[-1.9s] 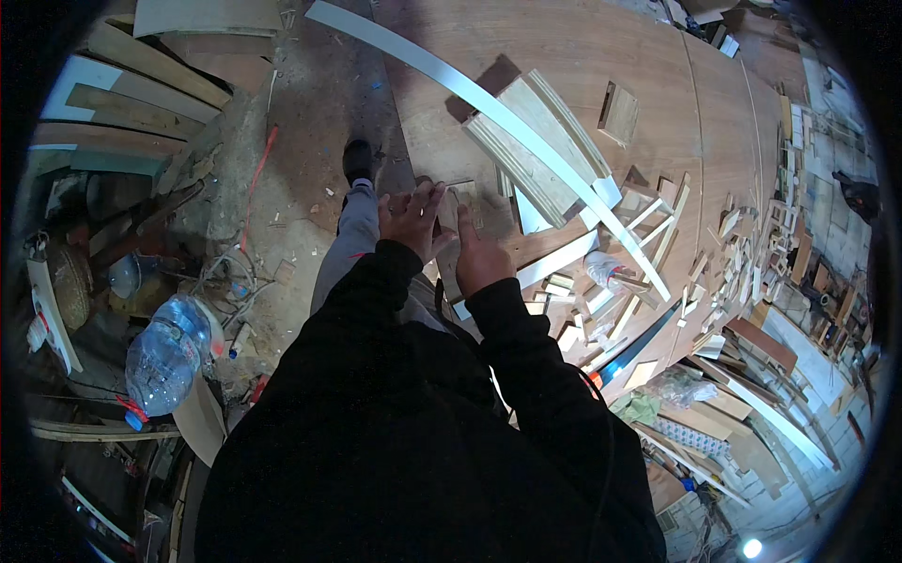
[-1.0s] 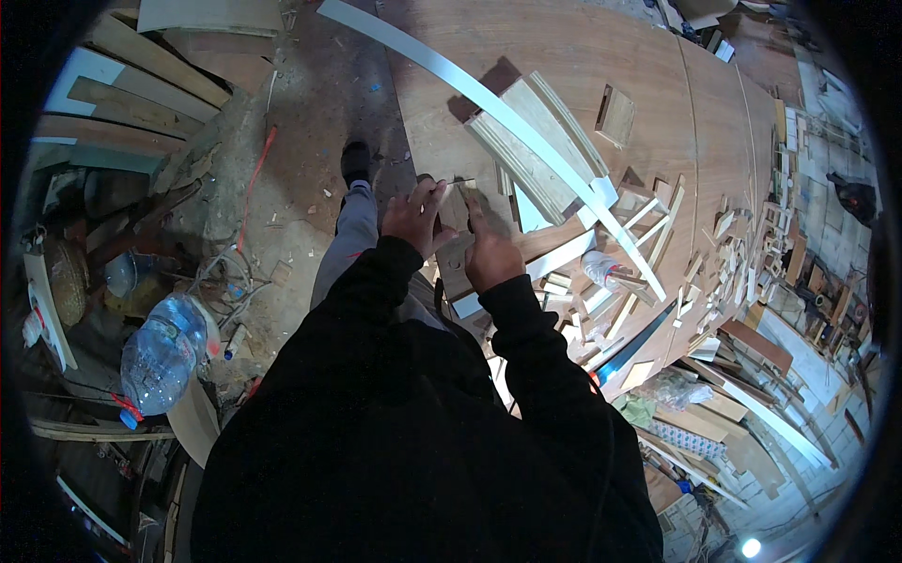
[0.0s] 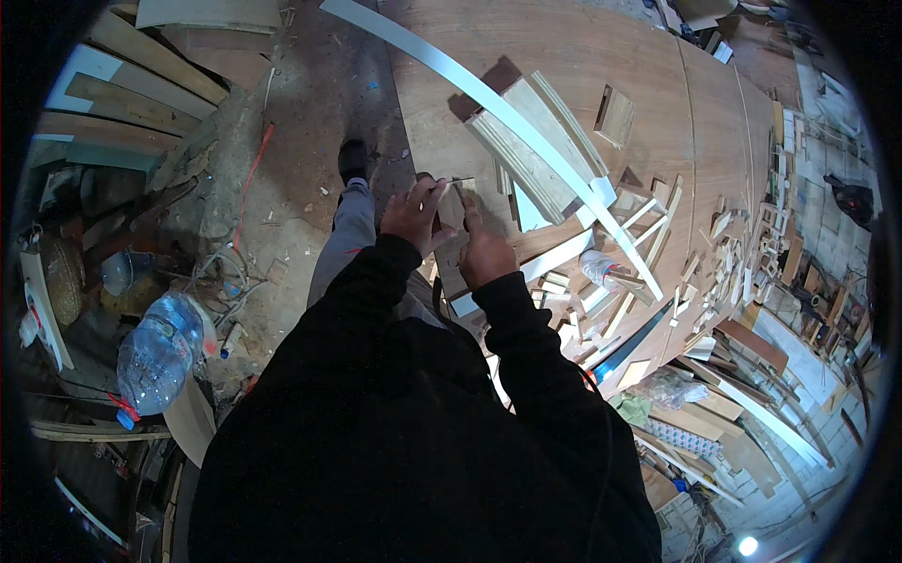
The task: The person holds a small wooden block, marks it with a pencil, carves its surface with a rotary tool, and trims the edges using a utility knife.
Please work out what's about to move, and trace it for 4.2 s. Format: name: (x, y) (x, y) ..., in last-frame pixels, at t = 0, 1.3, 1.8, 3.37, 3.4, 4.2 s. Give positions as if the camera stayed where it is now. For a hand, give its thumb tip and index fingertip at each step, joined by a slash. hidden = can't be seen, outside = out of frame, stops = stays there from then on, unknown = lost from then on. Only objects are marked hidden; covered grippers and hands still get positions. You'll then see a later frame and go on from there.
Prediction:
red and black utility knife: (465, 208) (462, 217) (465, 240) (468, 214) stops
right hand: (469, 246)/(471, 197) (466, 254)/(467, 211) (470, 267)/(469, 226) (470, 245)/(474, 198) stops

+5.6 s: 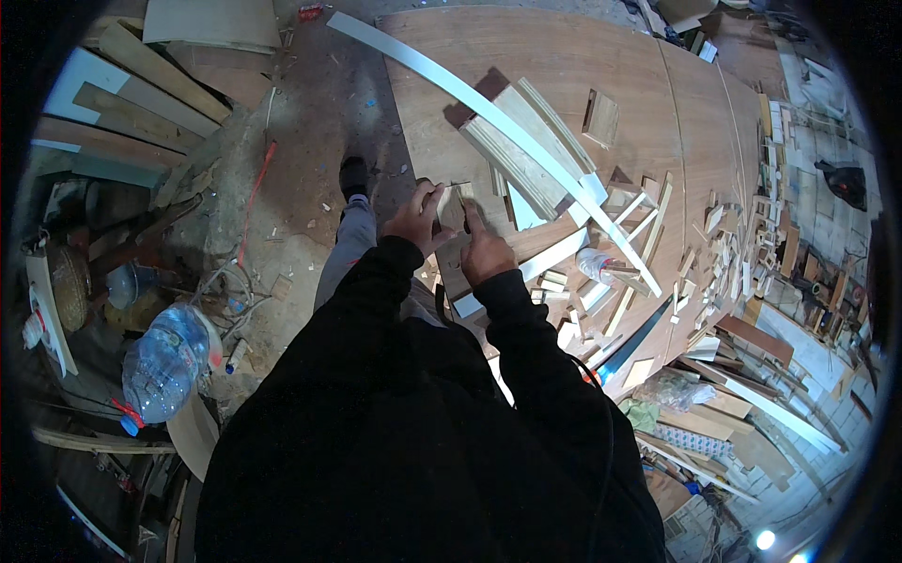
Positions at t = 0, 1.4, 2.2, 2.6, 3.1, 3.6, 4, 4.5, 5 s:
red and black utility knife: (465, 217) (462, 213) (465, 249) (466, 228) (466, 231) (464, 232) (466, 233) (461, 226) (462, 253)
right hand: (468, 246)/(471, 198) (462, 237)/(468, 197) (472, 283)/(471, 239) (470, 253)/(471, 208) (468, 254)/(471, 210) (467, 262)/(469, 216) (469, 259)/(472, 214) (462, 252)/(465, 209) (464, 286)/(468, 242)

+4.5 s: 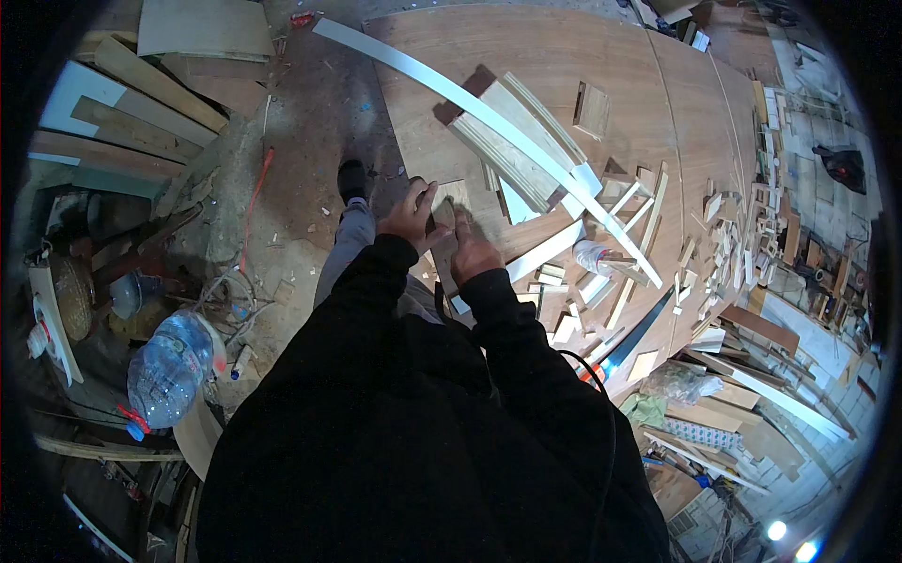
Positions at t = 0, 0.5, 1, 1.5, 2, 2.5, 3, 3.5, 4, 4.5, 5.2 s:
small square wooden block: (445, 204) (448, 207) (449, 205) (447, 200) (463, 195) (584, 246) (631, 287) (662, 323) (662, 384) (660, 421) (658, 440)
red and black utility knife: (457, 222) (459, 250) (460, 249) (459, 251) (484, 281) (547, 355) (541, 370) (551, 385) (560, 425) (568, 452) (581, 457)
left hand: (443, 231)/(433, 185) (448, 234)/(437, 185) (451, 234)/(434, 183) (439, 226)/(431, 183) (448, 192)/(454, 187) (575, 230)/(592, 225) (629, 270)/(633, 256) (668, 321)/(652, 301) (673, 387)/(661, 359) (666, 430)/(661, 399) (664, 446)/(660, 424)
right hand: (458, 249)/(461, 206) (462, 282)/(465, 239) (461, 282)/(467, 239) (458, 278)/(464, 238) (479, 318)/(500, 272) (513, 378)/(572, 357) (498, 392)/(568, 383) (506, 401)/(577, 395) (521, 435)/(582, 435) (540, 455)/(589, 459) (546, 465)/(597, 464)

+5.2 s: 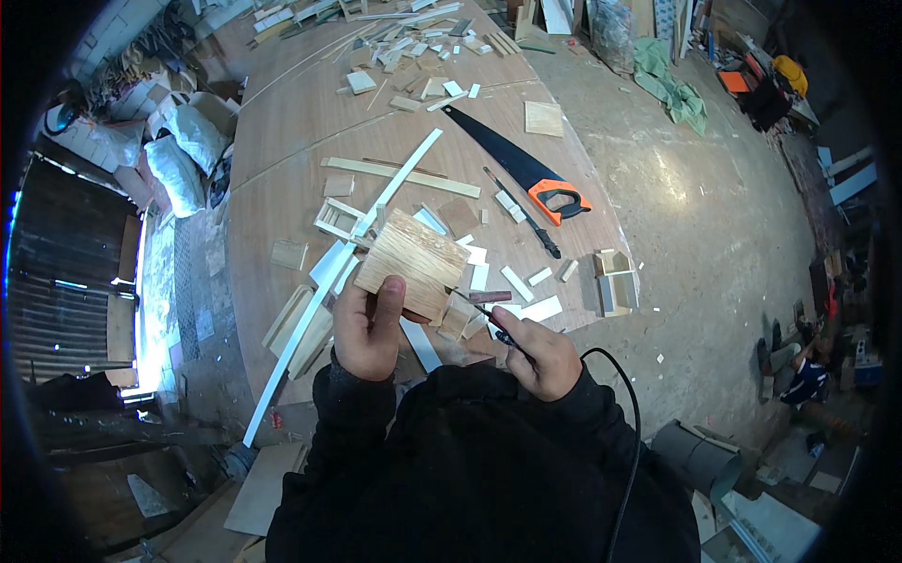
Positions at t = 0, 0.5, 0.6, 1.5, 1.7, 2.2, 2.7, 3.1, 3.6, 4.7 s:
small square wooden block: (413, 265) (424, 259) (425, 257) (421, 263) (419, 265) (382, 272) (373, 282) (383, 279) (384, 284) (409, 292)
red and black utility knife: (493, 321) (502, 311) (503, 310) (500, 308) (496, 309) (477, 306) (491, 327) (488, 324) (490, 327) hidden
left hand: (393, 278)/(403, 260) (410, 274)/(419, 258) (408, 274)/(417, 257) (410, 287)/(409, 255) (406, 291)/(406, 253) (359, 294)/(365, 258) (342, 306)/(349, 267) (356, 307)/(360, 264) (356, 310)/(362, 270) (383, 319)/(387, 272)
right hand: (514, 353)/(496, 306) (519, 342)/(506, 296) (520, 342)/(507, 297) (518, 344)/(501, 295) (513, 344)/(496, 299) (503, 343)/(474, 300) (513, 348)/(492, 315) stops

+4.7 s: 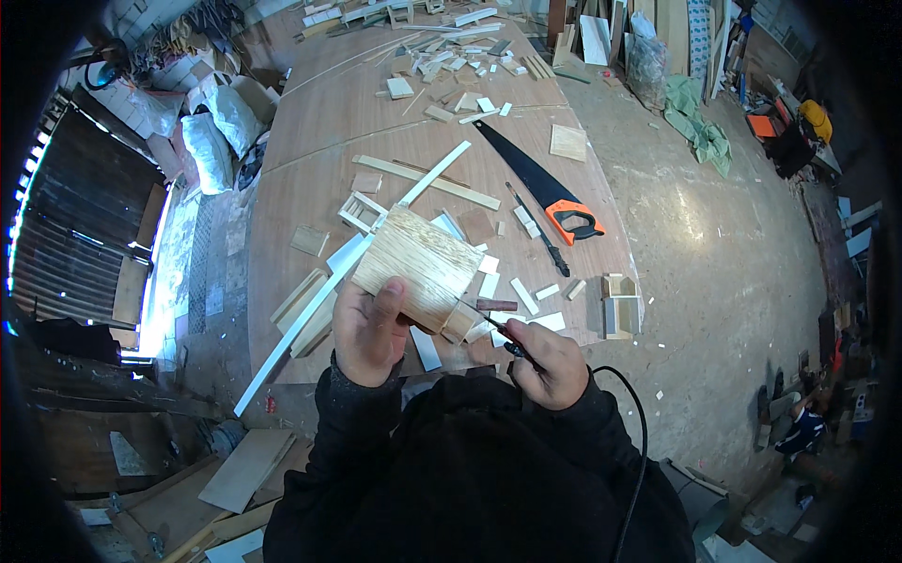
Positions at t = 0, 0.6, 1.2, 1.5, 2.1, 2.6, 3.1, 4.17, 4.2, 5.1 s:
small square wooden block: (417, 267) (411, 269) (403, 269) (402, 270) (400, 273) (403, 283) (409, 290) (337, 306) (332, 308) (389, 357)
red and black utility knife: hidden (502, 328) (492, 331) (491, 331) (488, 331) (485, 341) (489, 345) (435, 353) (438, 346) (412, 372)
left hand: (389, 285)/(400, 249) (381, 280)/(390, 247) (369, 280)/(385, 252) (368, 280)/(383, 255) (370, 287)/(383, 254) (376, 300)/(392, 270) (385, 311)/(397, 275) (324, 321)/(332, 296) (316, 322)/(323, 298) (386, 358)/(375, 357)

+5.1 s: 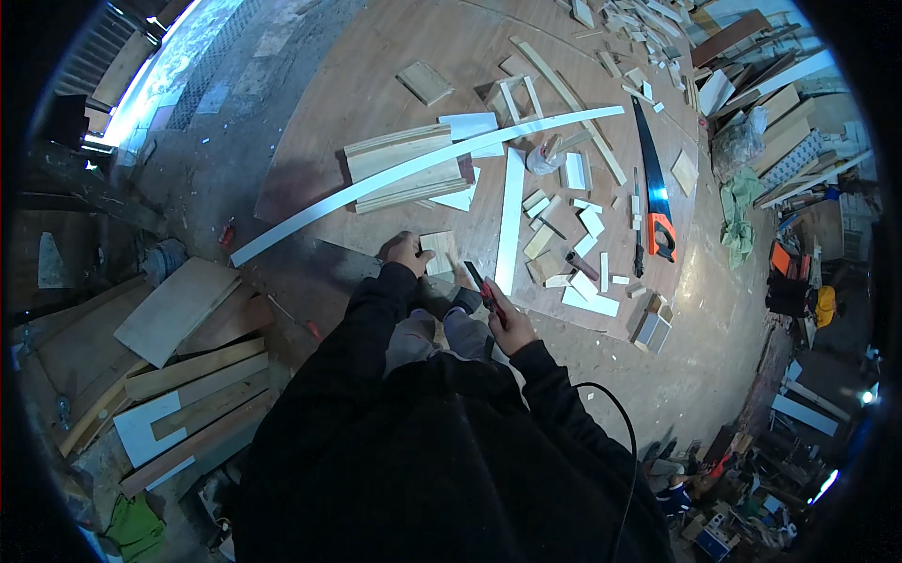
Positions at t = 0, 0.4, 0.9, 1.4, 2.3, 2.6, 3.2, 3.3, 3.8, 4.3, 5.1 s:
red and black utility knife: (485, 291) (465, 265) (454, 254) (453, 254) (448, 257) (450, 270) (456, 284) (456, 284) (454, 256) (454, 258) (452, 264)
left hand: (434, 253)/(418, 245) (430, 276)/(431, 228) (432, 274)/(433, 230) (436, 273)/(434, 230) stops
right hand: (492, 317)/(492, 279) (470, 290)/(472, 251) (461, 276)/(459, 240) (463, 278)/(460, 239) (450, 287)/(455, 244) (456, 302)/(458, 259) (462, 315)/(465, 275) (464, 313)/(464, 274) (462, 278)/(458, 242) (460, 281)/(457, 244) (453, 291)/(457, 252)

